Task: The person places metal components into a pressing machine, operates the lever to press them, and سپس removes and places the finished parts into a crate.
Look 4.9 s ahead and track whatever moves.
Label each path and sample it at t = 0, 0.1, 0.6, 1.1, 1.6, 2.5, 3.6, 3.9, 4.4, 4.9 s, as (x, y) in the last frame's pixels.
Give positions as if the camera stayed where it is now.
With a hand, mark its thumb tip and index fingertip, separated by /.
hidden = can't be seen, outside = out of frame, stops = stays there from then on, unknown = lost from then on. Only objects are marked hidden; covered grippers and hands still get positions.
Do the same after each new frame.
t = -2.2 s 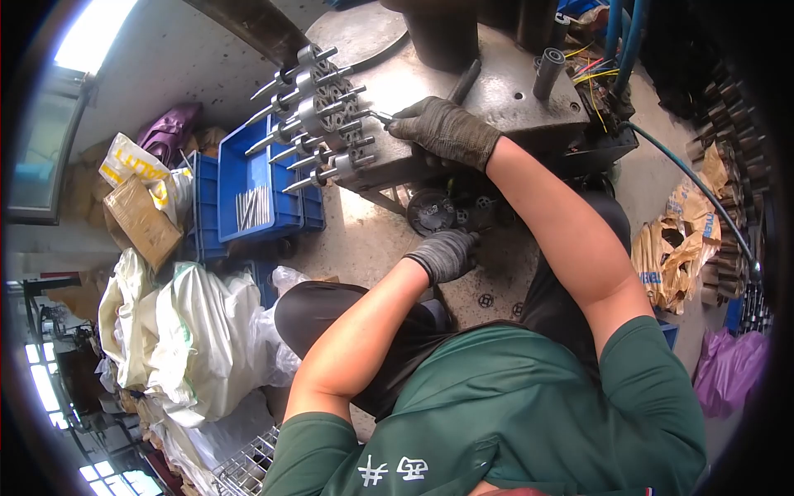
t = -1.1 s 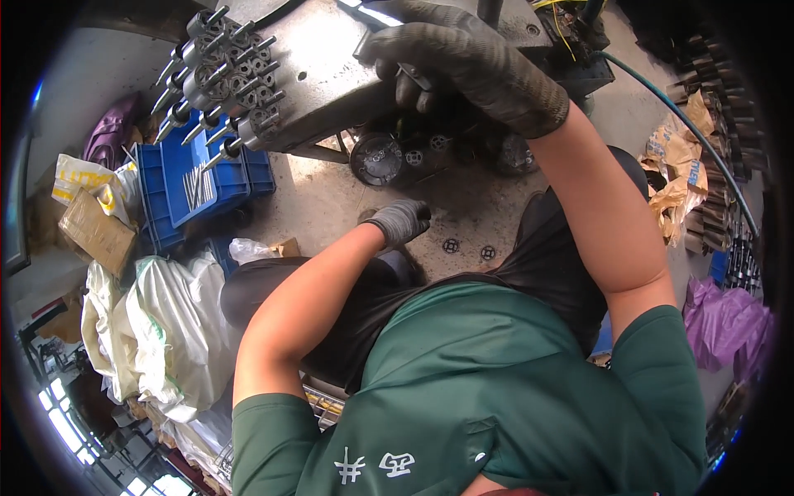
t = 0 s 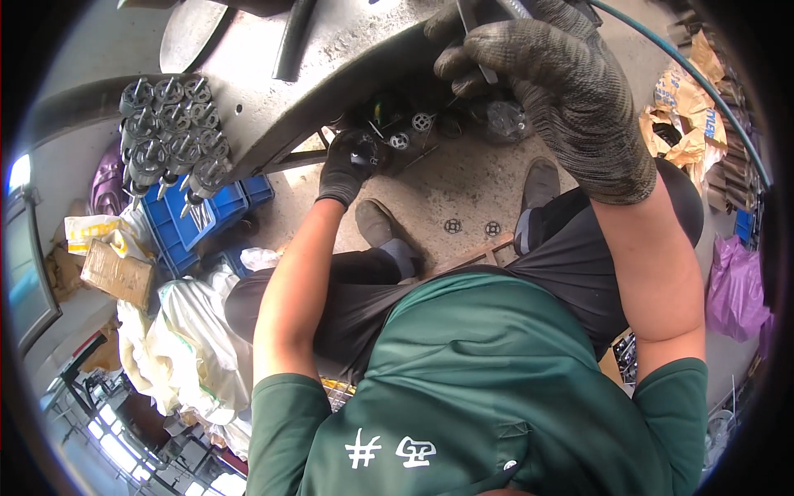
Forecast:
metal circlip pliers: (490, 12) (472, 3) (416, 3) outside outside (360, 113) (359, 126) (354, 118) (211, 58) (199, 57)
small black circlip: hidden hidden hidden hidden hidden (327, 112) (318, 136) (307, 130) (178, 63) (164, 67)
left hand: (370, 152)/(366, 135) (373, 150)/(370, 138) (373, 146)/(367, 138) (358, 159)/(355, 139) (338, 163)/(334, 159) (318, 124)/(319, 116) (320, 135)/(319, 124) (299, 130)/(299, 123) (360, 120)/(362, 115) (358, 128)/(361, 123)
right hand: (496, 71)/(456, 16) (478, 62)/(438, 7) (425, 59)/(394, 26) (434, 19)/(380, 38) (415, 16)/(366, 27) (424, 122)/(357, 87) (406, 141)/(363, 106) (405, 137)/(359, 100) (221, 89)/(231, 51) (212, 87)/(213, 54)

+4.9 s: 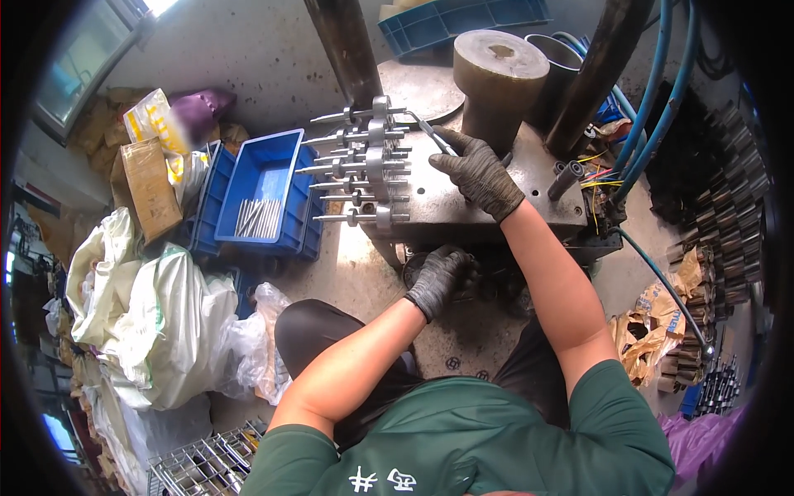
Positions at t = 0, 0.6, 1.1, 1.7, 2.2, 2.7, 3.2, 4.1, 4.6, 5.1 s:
metal circlip pliers: (432, 134) (422, 139) (479, 210) (476, 237) (462, 167) (432, 149) (429, 147) (429, 156) (423, 157) (421, 154)
left hand: (468, 257)/(469, 255) (469, 252)/(470, 250) (436, 227)/(441, 223) (436, 231)/(439, 230) (451, 256)/(451, 231) (452, 248)/(452, 239) stops
right hand: (432, 163)/(432, 139) (432, 148)/(420, 153) (507, 237)/(485, 200) (504, 254)/(481, 225) (467, 196)/(467, 172) (433, 165)/(432, 160) (437, 166)/(429, 150) (425, 171)/(419, 168) (417, 175)/(418, 162) (414, 176)/(419, 158)

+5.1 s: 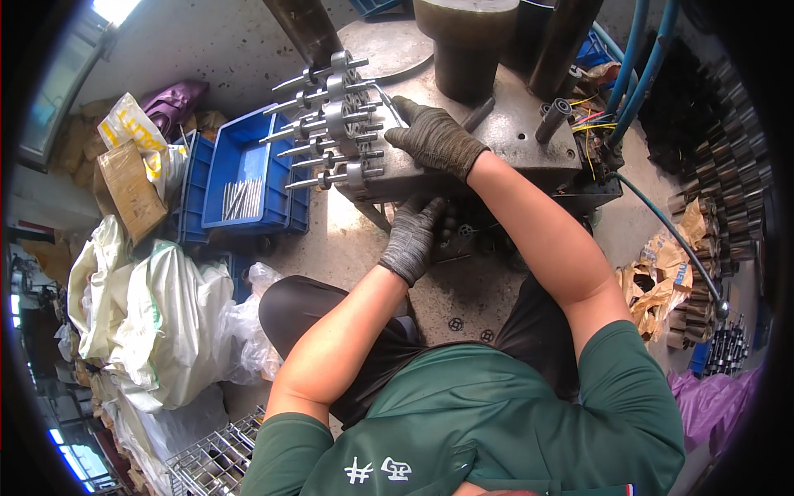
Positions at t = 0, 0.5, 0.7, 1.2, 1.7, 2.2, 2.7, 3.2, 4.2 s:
metal circlip pliers: (391, 107) (423, 116) (448, 156) (454, 189) (444, 154) (399, 111) (403, 107) (394, 109) (391, 112)
left hand: (440, 199)/(445, 197) (418, 187)/(424, 185) (406, 182)/(409, 181) (404, 182)/(413, 179) (409, 183)/(419, 185) (456, 274)/(453, 259) (461, 276)/(458, 260) stops
right hand: (385, 130)/(391, 112) (424, 156)/(420, 106) (477, 182)/(451, 138) (481, 204)/(455, 174) (457, 178)/(450, 151) (399, 117)/(412, 121) (400, 109)/(422, 130) (396, 118)/(409, 126) (394, 124)/(404, 127)

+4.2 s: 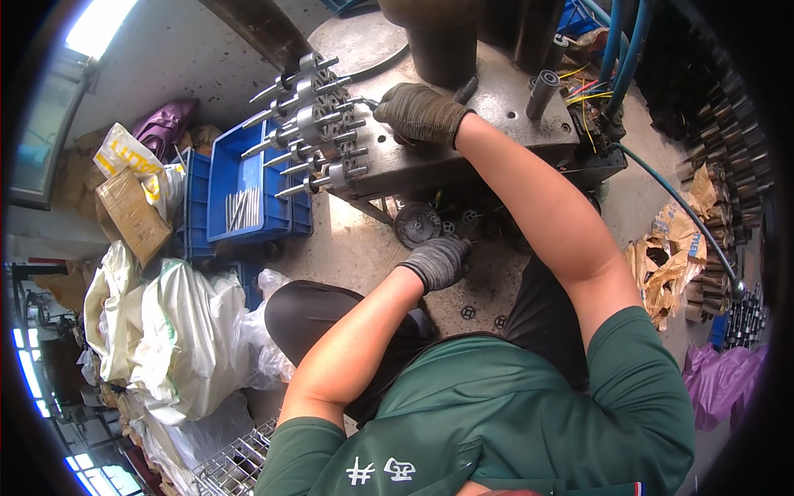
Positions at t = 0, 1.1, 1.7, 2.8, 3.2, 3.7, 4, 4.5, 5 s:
metal circlip pliers: (375, 107) (451, 234) (422, 227) hidden hidden (416, 227) stops
steel shaft with round rotor: (336, 176) (336, 176) (340, 176) (328, 171) (371, 211) (511, 229) (518, 229) (524, 226) (535, 199)
slim steel tube: (466, 91) (466, 91) (466, 91) (427, 99) (425, 107) stops
small metal bushing: hidden hidden hidden hidden hidden hidden (550, 79) (535, 49) (509, 8)
left hand: (463, 265)/(461, 252) (339, 197)/(347, 185) (338, 161)/(356, 156) (342, 143)/(345, 150) (373, 185)/(390, 194) (523, 231)/(513, 223) (525, 235)/(516, 223) (512, 223)/(516, 215) (530, 200)/(536, 184)
right hand: (376, 119)/(389, 120) (459, 245)/(447, 215) (425, 228)/(431, 204) (435, 130)/(433, 106) (558, 88)/(558, 68) (544, 90)/(549, 83) (546, 83)/(547, 75) (527, 90)/(529, 82) (515, 19)/(514, 10)

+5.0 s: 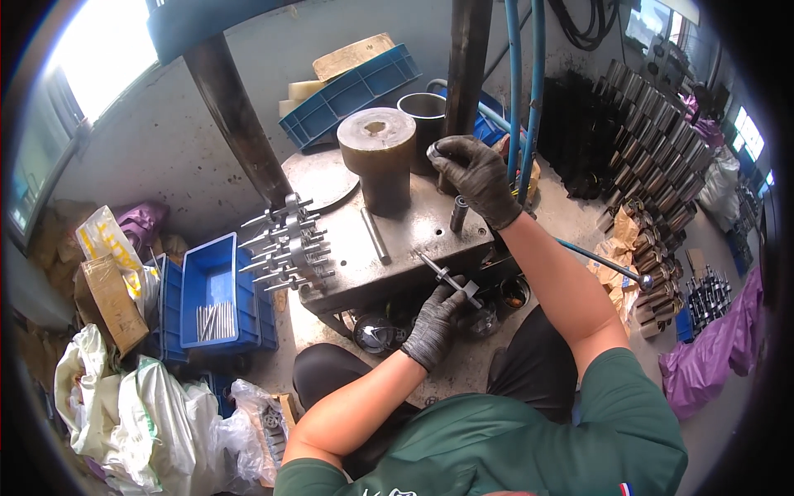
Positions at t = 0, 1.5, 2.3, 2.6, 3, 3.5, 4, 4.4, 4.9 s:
steel shaft with round rotor: (464, 289) (376, 96) (384, 96) (379, 98) (384, 95) (396, 92) (399, 90) (398, 89) (389, 91)
blue lever with ball knob: (593, 257) (577, 246) (574, 271) (570, 271) (568, 272) (572, 274) (569, 270) (570, 270) (570, 259)
small metal bushing: (434, 151) (397, 121) stops
left hand: (462, 291)/(466, 279) (392, 102)/(376, 84) (396, 104)/(382, 79) (392, 103)/(379, 79) (399, 102)/(386, 79) (402, 110)/(393, 73) (405, 96)/(393, 68) (404, 98)/(396, 75) (397, 100)/(389, 77)
right hand: (438, 161)/(437, 153) (593, 296)/(591, 258) (588, 340)/(590, 319) (585, 341)/(587, 322) (588, 340)/(588, 324) (591, 339)/(596, 333) (596, 338)/(597, 328) (595, 339)/(595, 327) (605, 311)/(599, 294)

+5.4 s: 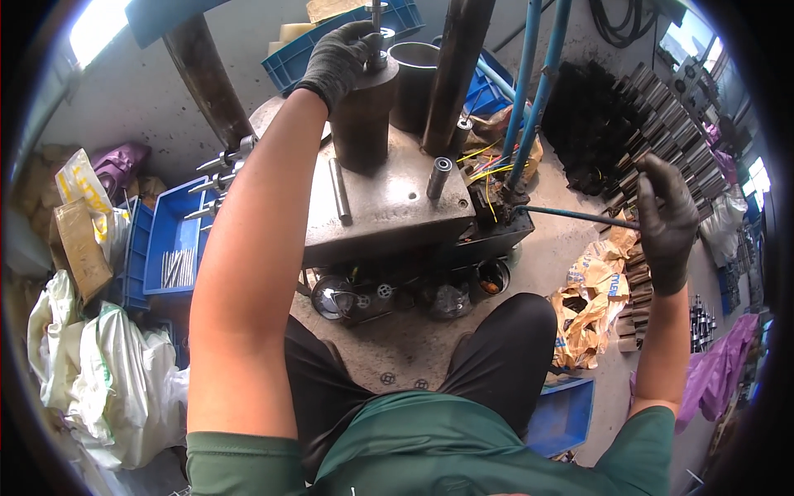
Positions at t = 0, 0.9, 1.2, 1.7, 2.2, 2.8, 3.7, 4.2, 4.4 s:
steel shaft with round rotor: (377, 37) (374, 38) (376, 39) (376, 39) (377, 38) (365, 37) (442, 228) (582, 365) (588, 456)
blue lever with ball knob: (591, 217) (560, 255) (564, 265) (561, 257) (564, 259) (577, 178) hidden hidden (578, 250)
left hand: (380, 36)/(379, 30) (376, 42)/(374, 22) (376, 40)/(375, 26) (380, 39)/(380, 30) (379, 39)/(378, 31) (366, 37)/(363, 29) (459, 256)/(435, 183) (552, 360)/(567, 309) (452, 287)/(457, 258)
right hand: (645, 182)/(648, 157) (585, 327)/(582, 307) (581, 344)/(579, 328) (587, 326)/(584, 311) (585, 332)/(584, 317) (614, 91)/(623, 61) (607, 309)/(642, 277) (590, 366)/(579, 365) (590, 447)/(584, 458)

